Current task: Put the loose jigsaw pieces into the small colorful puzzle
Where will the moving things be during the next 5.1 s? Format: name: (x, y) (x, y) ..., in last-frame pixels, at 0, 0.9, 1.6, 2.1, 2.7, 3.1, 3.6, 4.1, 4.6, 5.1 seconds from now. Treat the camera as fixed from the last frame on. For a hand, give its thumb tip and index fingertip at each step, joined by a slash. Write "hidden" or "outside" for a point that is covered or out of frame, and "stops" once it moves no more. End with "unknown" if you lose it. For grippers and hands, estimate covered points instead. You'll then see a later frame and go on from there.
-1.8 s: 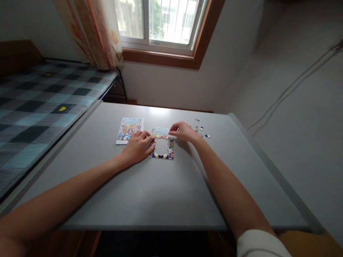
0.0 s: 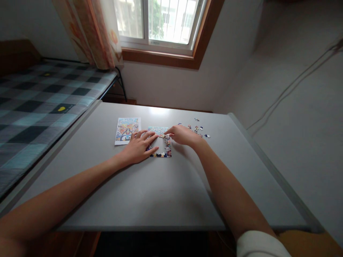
right hand: (170, 137)/(163, 136) (171, 136)/(165, 135) (172, 138)/(165, 136) (172, 138)/(165, 136) (169, 139)/(163, 137) (170, 137)/(164, 136) (163, 134)/(155, 126) (164, 134)/(156, 130) (167, 132)/(160, 128) (172, 130)/(165, 126)

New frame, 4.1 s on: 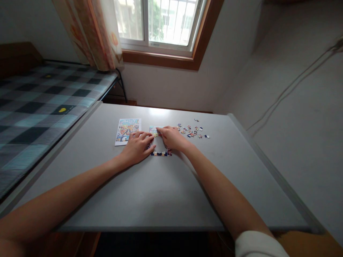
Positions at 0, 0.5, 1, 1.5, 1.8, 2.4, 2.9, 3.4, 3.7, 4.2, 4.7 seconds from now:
right hand: (163, 135)/(155, 130) (166, 133)/(160, 129) (172, 131)/(165, 127) (173, 131)/(167, 130) (173, 131)/(167, 131) (165, 135)/(159, 131) (166, 135)/(158, 129) (165, 136)/(157, 131) (165, 135)/(157, 130) (155, 136)/(150, 126) (171, 133)/(163, 125)

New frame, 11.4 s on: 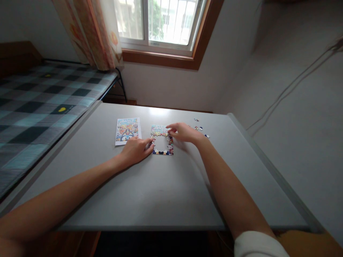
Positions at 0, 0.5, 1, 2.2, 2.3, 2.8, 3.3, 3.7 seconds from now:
right hand: (171, 133)/(165, 129) (200, 120)/(196, 117) (201, 126)/(199, 124) (205, 127)/(204, 126) (205, 128)/(204, 127) (203, 129)/(200, 128) (201, 131)/(199, 129) (199, 132)/(199, 130)

